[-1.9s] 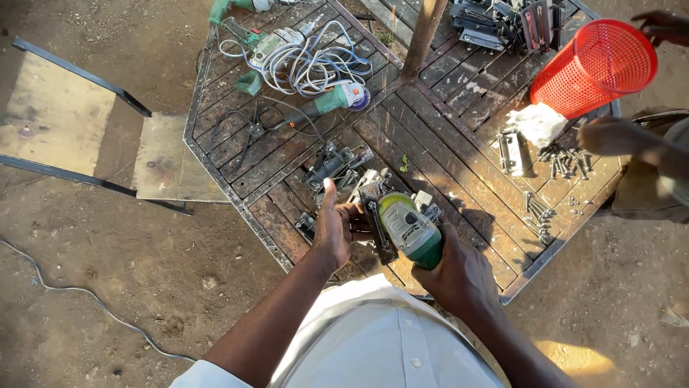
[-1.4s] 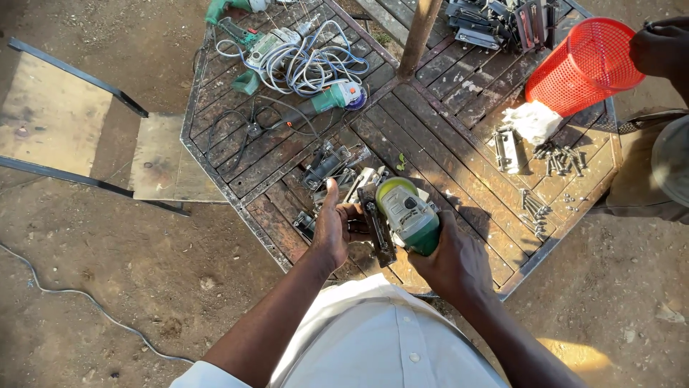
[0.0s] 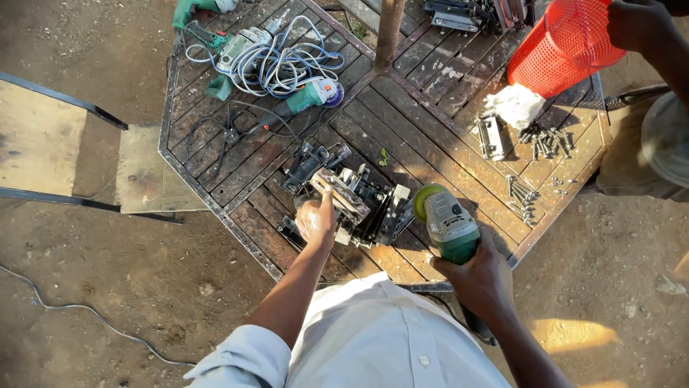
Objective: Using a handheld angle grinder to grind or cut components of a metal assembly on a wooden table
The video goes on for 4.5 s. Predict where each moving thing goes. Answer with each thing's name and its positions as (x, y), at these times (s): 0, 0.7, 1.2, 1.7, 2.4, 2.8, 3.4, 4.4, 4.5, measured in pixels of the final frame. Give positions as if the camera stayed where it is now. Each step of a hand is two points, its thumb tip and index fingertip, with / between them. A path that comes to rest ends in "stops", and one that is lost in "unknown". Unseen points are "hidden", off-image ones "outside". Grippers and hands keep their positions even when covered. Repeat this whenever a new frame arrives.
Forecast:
green angle grinder with yellow disc: (450, 227) (435, 224) (425, 227) (423, 238) (400, 254) (402, 251) (403, 235) (401, 248) (406, 245)
rusty metal bracket assembly: (340, 195) (327, 203) (325, 211) (317, 206) (349, 226) (351, 239) (352, 253) (342, 250) (342, 250)
left hand: (329, 186)/(325, 215) (318, 194)/(313, 187) (316, 194)/(317, 210) (304, 200)/(314, 192) (331, 203)/(340, 190) (341, 215)/(346, 193) (343, 224)/(350, 206) (330, 225)/(343, 203) (329, 220)/(346, 200)
right hand: (433, 262)/(463, 236) (427, 261)/(449, 239) (417, 266)/(443, 248) (412, 278)/(437, 253) (395, 297)/(417, 259) (402, 294)/(423, 263) (401, 277)/(426, 238) (405, 291)/(424, 246) (406, 287)/(428, 256)

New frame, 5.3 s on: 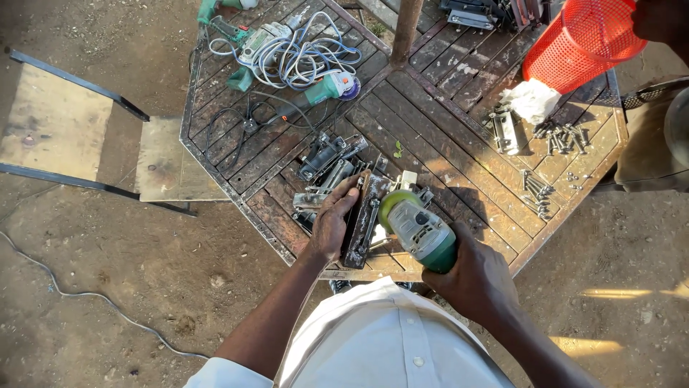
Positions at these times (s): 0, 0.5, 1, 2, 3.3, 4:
green angle grinder with yellow disc: (421, 233) (424, 222) (429, 207) (410, 241) (424, 243) (437, 246)
rusty metal bracket assembly: (364, 220) (362, 225) (366, 227) (360, 202) (340, 174) (352, 178)
left hand: (356, 191)/(363, 174) (356, 196)/(363, 180) (354, 198)/(363, 181) (345, 177)/(349, 162) (330, 147)/(341, 139) (345, 154)/(345, 156)
right hand: (427, 277)/(447, 243) (422, 264)/(446, 225) (424, 248)/(448, 213) (417, 281)/(433, 248) (420, 287)/(421, 248) (436, 288)/(438, 250)

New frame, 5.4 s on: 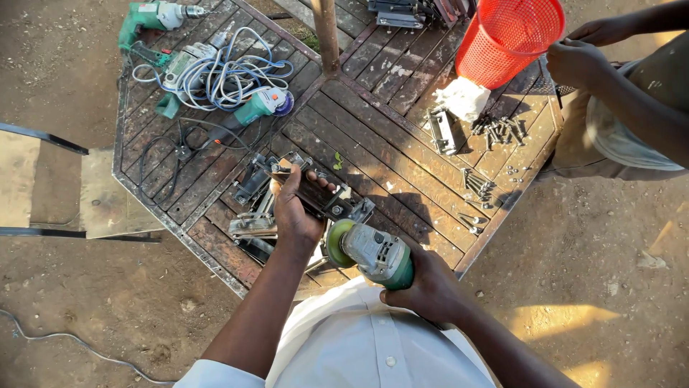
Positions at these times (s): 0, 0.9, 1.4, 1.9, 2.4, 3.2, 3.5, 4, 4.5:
green angle grinder with yellow disc: (379, 255) (409, 222) (445, 230) (471, 217) (478, 187) (442, 197) (439, 216) (406, 233) (364, 239)
rusty metal bracket assembly: (312, 192) (327, 181) (365, 172) (405, 130) (428, 126) stops
gray metal bracket assembly: hidden hidden hidden hidden hidden hidden (329, 196) (290, 205) (263, 224)
left hand: (295, 168)/(305, 171) (310, 154)/(327, 160) (379, 159)/(371, 161) (421, 120)/(395, 112) (424, 111)/(407, 113) (362, 211)/(363, 207) (319, 212)/(308, 214) (257, 202)/(261, 200) (241, 225)/(247, 218)
right hand: (385, 296)/(379, 250) (413, 261)/(407, 230) (441, 262)/(440, 238) (456, 245)/(461, 234) (459, 213)/(460, 206) (425, 227)/(426, 212) (422, 246)/(429, 229) (388, 265)/(399, 246) (341, 273)/(358, 252)

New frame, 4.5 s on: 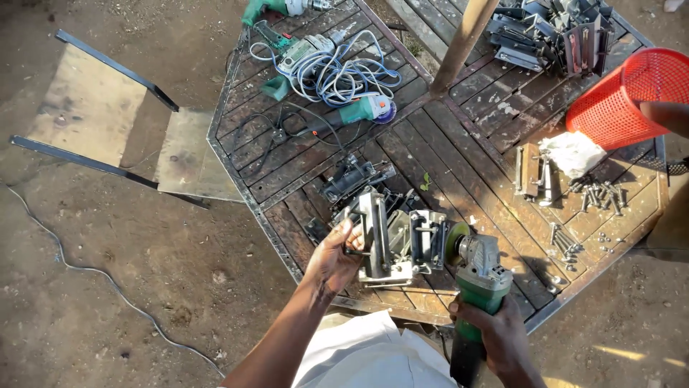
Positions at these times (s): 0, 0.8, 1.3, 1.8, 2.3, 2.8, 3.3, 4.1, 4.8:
green angle grinder with yellow disc: (482, 278) (451, 283) (440, 285) (435, 288) (432, 288) (433, 283) (428, 287) (443, 272) (429, 292)
gray metal bracket assembly: (371, 232) (352, 264) (378, 270) (380, 267) (382, 261) (381, 269) (375, 273) (381, 272) (391, 249)
left hand: (353, 228)/(354, 221) (354, 267)/(354, 253) (378, 279)/(375, 264) (378, 288)/(373, 270) (381, 288)/(379, 274) (379, 288)/(378, 267) (374, 271)/(376, 257) (380, 273)/(383, 259) (393, 241)/(385, 241)
right hand: (454, 307)/(466, 288) (429, 325)/(457, 297) (436, 330)/(454, 289) (435, 333)/(451, 298) (433, 333)/(455, 302) (434, 328)/(456, 300) (434, 333)/(453, 295) (445, 316)/(467, 276) (444, 335)/(458, 301)

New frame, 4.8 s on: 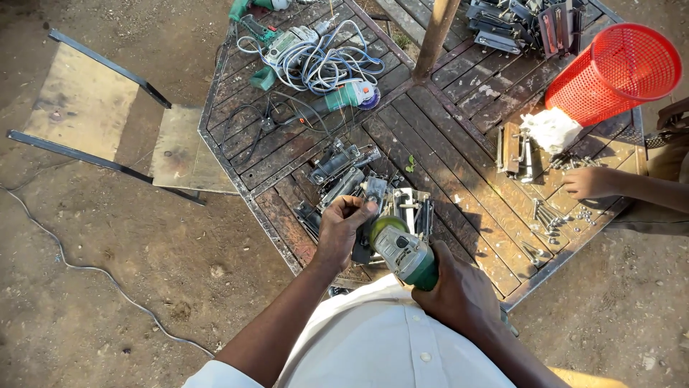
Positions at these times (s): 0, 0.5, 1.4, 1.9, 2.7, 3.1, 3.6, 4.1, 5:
green angle grinder with yellow disc: (405, 253) (406, 256) (416, 240) (424, 236) (418, 243) (424, 236) (436, 218) (445, 217) (429, 223)
gray metal bracket assembly: (368, 216) (360, 200) (368, 213) (366, 216) (376, 223) (373, 230) (376, 240) (357, 235) (367, 242)
left hand: (369, 206)/(363, 209) (365, 196)/(359, 199) (372, 205)/(364, 206) (356, 205)/(360, 207) (358, 195)/(377, 202) (359, 202)/(377, 209) (375, 214)/(379, 222) (348, 207)/(354, 212) (371, 216)/(374, 226)
right hand: (419, 291)/(432, 261) (420, 293)/(435, 267) (423, 280)/(441, 253) (427, 277)/(446, 250) (419, 283)/(435, 253) (424, 279)/(438, 237) (431, 256)/(456, 221) (434, 259)/(463, 218) (428, 262)/(453, 221)

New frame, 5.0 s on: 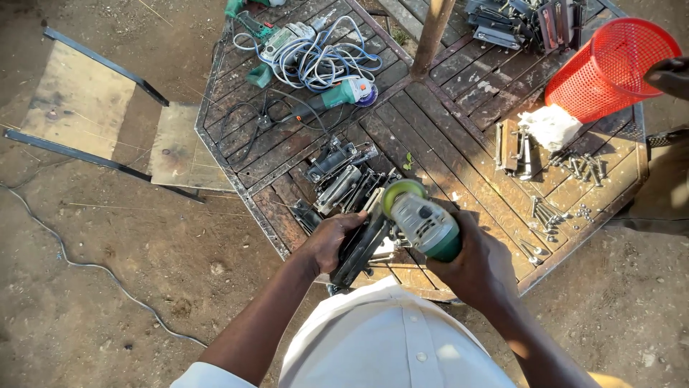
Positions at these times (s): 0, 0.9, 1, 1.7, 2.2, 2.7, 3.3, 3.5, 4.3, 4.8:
green angle grinder with yellow disc: (424, 222) (395, 232) (394, 226) (395, 229) (401, 236) (404, 231) (403, 229) (402, 226) (406, 233) (402, 241)
gray metal bracket assembly: (363, 241) (348, 183) (344, 188) (343, 187) (339, 176) (327, 178) (333, 187) (343, 194) (337, 196) (335, 195)
left hand: (366, 215)/(370, 225) (340, 194)/(343, 202) (337, 194)/(340, 202) (335, 191)/(341, 189) (309, 176)/(323, 167) (293, 170)/(313, 158) (306, 173)/(322, 165) (321, 174)/(341, 171) (316, 177)/(330, 175) (311, 177)/(327, 175)
right hand: (423, 262)/(448, 220) (388, 276)/(387, 253) (385, 272)/(384, 248) (385, 273)/(386, 248) (395, 279)/(395, 250) (399, 274)/(410, 243) (401, 270)/(419, 240) (401, 264)/(417, 231) (406, 271)/(422, 240) (406, 280)/(421, 251)

